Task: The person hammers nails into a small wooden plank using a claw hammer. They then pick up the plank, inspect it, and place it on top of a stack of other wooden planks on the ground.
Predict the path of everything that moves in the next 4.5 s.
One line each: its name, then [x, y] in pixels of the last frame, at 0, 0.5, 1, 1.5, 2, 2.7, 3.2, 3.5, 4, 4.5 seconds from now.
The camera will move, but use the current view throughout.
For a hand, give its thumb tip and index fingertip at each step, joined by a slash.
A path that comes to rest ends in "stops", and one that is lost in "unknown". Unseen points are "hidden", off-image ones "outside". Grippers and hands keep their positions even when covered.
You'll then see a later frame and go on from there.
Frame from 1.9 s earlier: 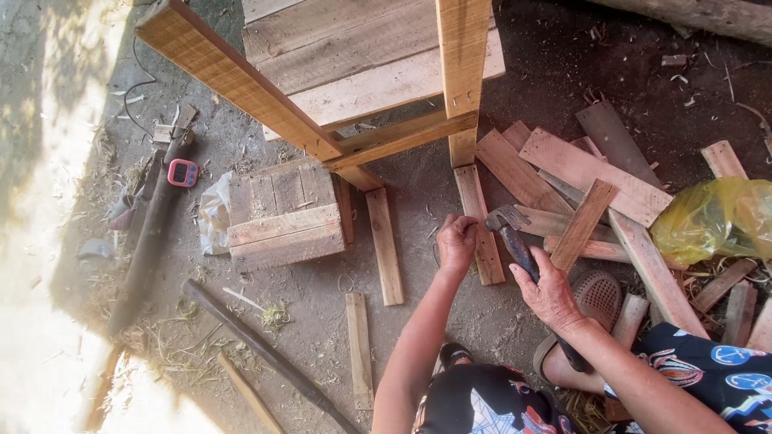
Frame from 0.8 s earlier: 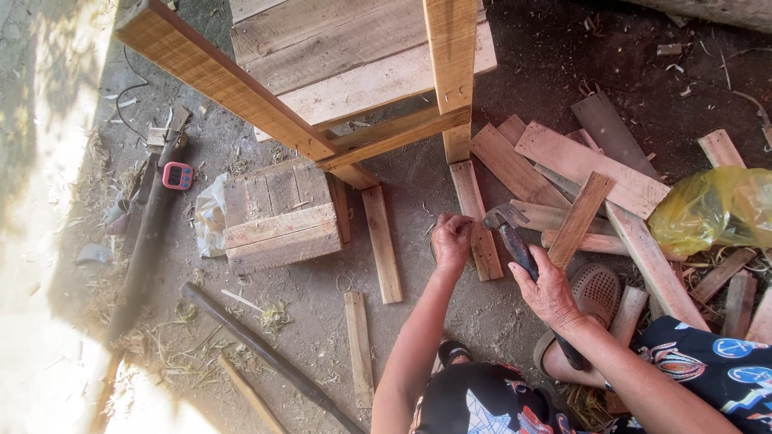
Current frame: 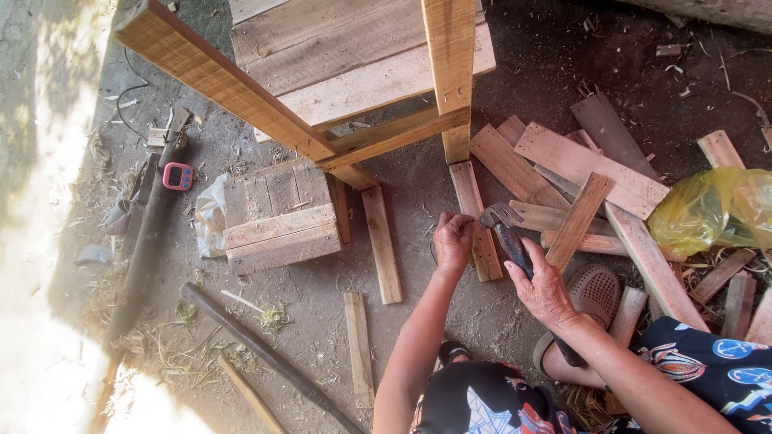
claw hammer with dark handle: [522, 260] [521, 259] [519, 259] [511, 261] [507, 260] [512, 257] [514, 253] [505, 257] [507, 247] [508, 249]
left hand: [469, 224]/[472, 219] [469, 222]/[472, 219] [469, 222]/[472, 219] [466, 223]/[469, 221] [464, 225]/[469, 222] [480, 251]/[477, 247] [482, 251]/[476, 237] stops
right hand: [509, 259]/[518, 235] [508, 257]/[517, 232] [506, 258]/[516, 233] [500, 261]/[505, 234] [496, 264]/[503, 235] [499, 260]/[508, 227] [504, 258]/[515, 226] [498, 263]/[501, 233] stops

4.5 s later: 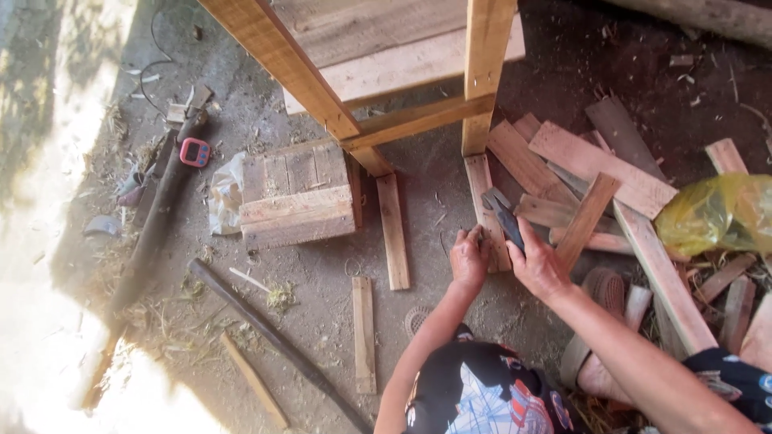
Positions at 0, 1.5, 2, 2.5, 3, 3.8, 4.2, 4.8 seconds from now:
claw hammer with dark handle: [516, 239] [521, 235] [548, 241] [557, 241] [583, 248] [585, 225] outside [680, 158]
small pale plank with nails: [486, 213] [486, 213] [486, 210] [482, 215] [519, 210] [528, 205] [541, 205] [594, 134]
left hand: [487, 241]/[480, 227] [491, 243]/[478, 227] [504, 256]/[481, 239] [475, 261]/[457, 240] [501, 238]/[497, 211] [513, 236]/[507, 207] [501, 230]/[507, 192] [569, 161]/[565, 135]
right hand: [508, 246]/[514, 219] [512, 246]/[522, 214] [537, 246]/[551, 217] [544, 245]/[558, 217] [569, 253]/[584, 226] [564, 229]/[580, 197] outside [663, 153]/[683, 122]

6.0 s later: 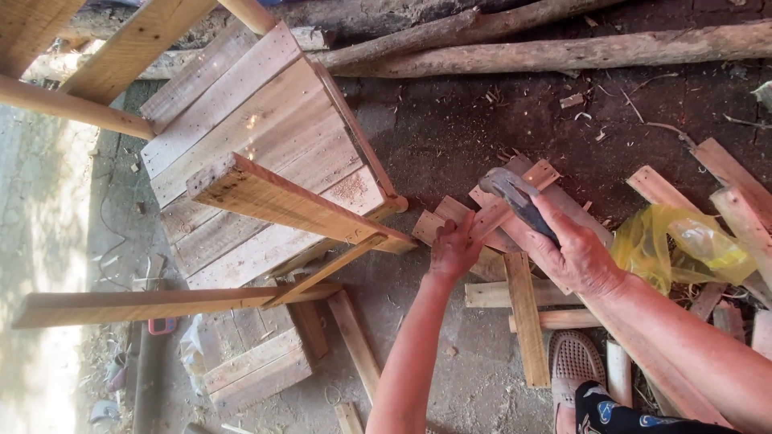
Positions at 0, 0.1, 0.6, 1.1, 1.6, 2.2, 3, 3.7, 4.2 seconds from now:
claw hammer with dark handle: [545, 229] [540, 234] [540, 231] [544, 229] [575, 236] [589, 272] [589, 274] [568, 306] [556, 309]
small pale plank with nails: [498, 211] [498, 211] [498, 209] [498, 207] [497, 209] [483, 229] [486, 230] [483, 261] [481, 253]
left hand: [482, 243]/[470, 212] [483, 243]/[472, 212] [482, 241]/[471, 210] [482, 239]/[470, 206] [479, 244]/[470, 213] [481, 271]/[465, 256] [470, 270]/[479, 272] [464, 291]/[495, 285] [463, 288]/[484, 283]
right hand: [531, 238]/[530, 197] [530, 243]/[525, 206] [525, 237]/[524, 198] [535, 236]/[535, 199] [559, 233]/[570, 199] [557, 276]/[583, 274] [569, 276]/[582, 263] [548, 312]/[550, 289] [543, 322]/[538, 297]

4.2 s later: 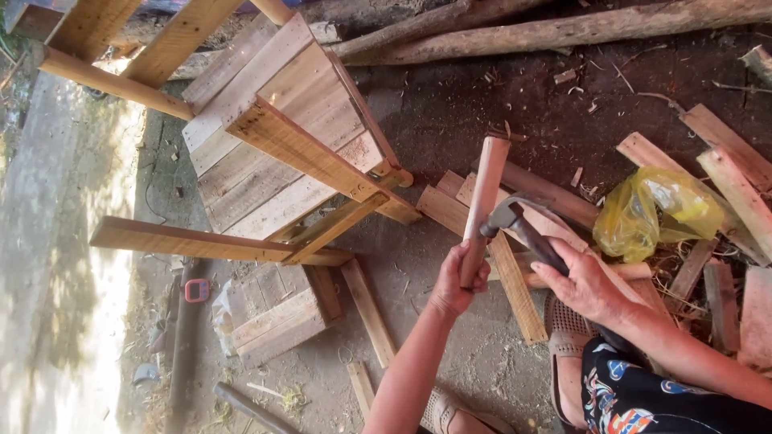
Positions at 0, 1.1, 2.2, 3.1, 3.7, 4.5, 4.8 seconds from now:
claw hammer with dark handle: [550, 257] [504, 275] [574, 252] stops
small pale plank with nails: [482, 212] [431, 272] [450, 288] [433, 267] [384, 309] [394, 294] [395, 296]
small tan plank: [368, 312] [368, 312] [368, 312] [368, 312] [373, 277] [424, 286] [424, 286]
left hand: [465, 243]/[486, 241] [456, 269]/[444, 257] [457, 291]/[445, 284] [439, 269]/[428, 255] [385, 321]/[372, 292] [399, 302]/[392, 280] [399, 304]/[393, 278]
right hand: [537, 268]/[534, 248] [496, 285]/[488, 254] [558, 247]/[554, 241] [564, 247]/[569, 246] [562, 247]/[566, 245] stops

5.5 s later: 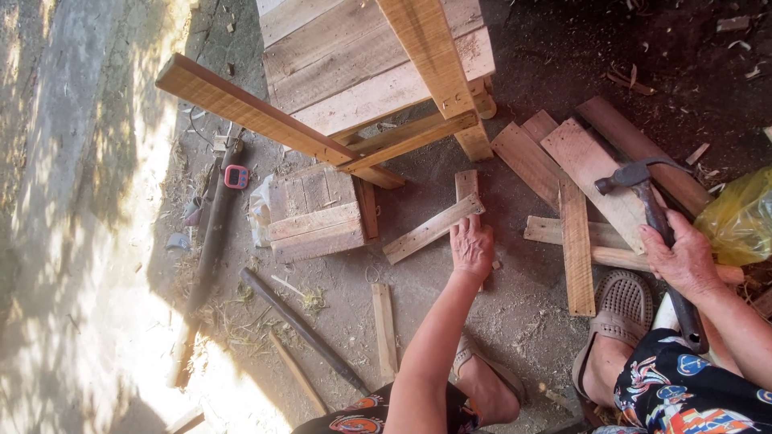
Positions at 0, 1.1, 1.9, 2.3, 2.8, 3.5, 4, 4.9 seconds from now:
claw hammer with dark handle: [662, 234] [661, 234] [655, 227] [657, 227] [550, 245] [548, 243] [549, 243] [547, 249]
left hand: [484, 236]/[484, 235] [486, 245]/[490, 233] [420, 274]/[427, 264] [418, 255]/[423, 248] [426, 250]/[430, 242] [413, 251]/[411, 241] [423, 255]/[427, 251] [425, 258]/[423, 257]
right hand: [643, 228]/[644, 223] [640, 228]/[644, 224] [639, 229]/[643, 229] [660, 248]/[652, 213] [549, 262]/[532, 236] [542, 254]/[542, 240] [541, 251]/[546, 233] [538, 262]/[546, 244]

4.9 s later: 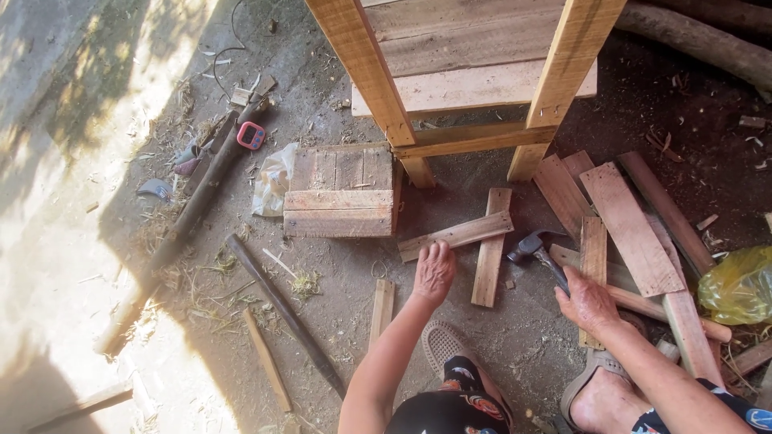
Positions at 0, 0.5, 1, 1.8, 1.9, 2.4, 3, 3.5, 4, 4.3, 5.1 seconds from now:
small metal nail: hidden hidden hidden [456, 273] [454, 272] [450, 259] [450, 256] [431, 258] [432, 261] [463, 276] [486, 271]
left hand: [449, 262]/[447, 261] [441, 262]/[438, 269] [444, 267]/[443, 267] [452, 275]/[452, 277] [452, 273]/[449, 269] [457, 277]/[457, 277] [449, 268]/[454, 259] [437, 263]/[437, 262] [443, 270]/[437, 272] [465, 280]/[464, 283] [489, 272]/[485, 264]
right hand: [553, 289]/[560, 274] [551, 287]/[559, 274] [551, 288]/[559, 277] [552, 290]/[559, 280] [552, 291]/[560, 281] [552, 289]/[561, 282] [553, 291]/[560, 279] [553, 291]/[561, 281] [552, 297]/[558, 280] [551, 296]/[557, 266] [489, 274]/[484, 275]

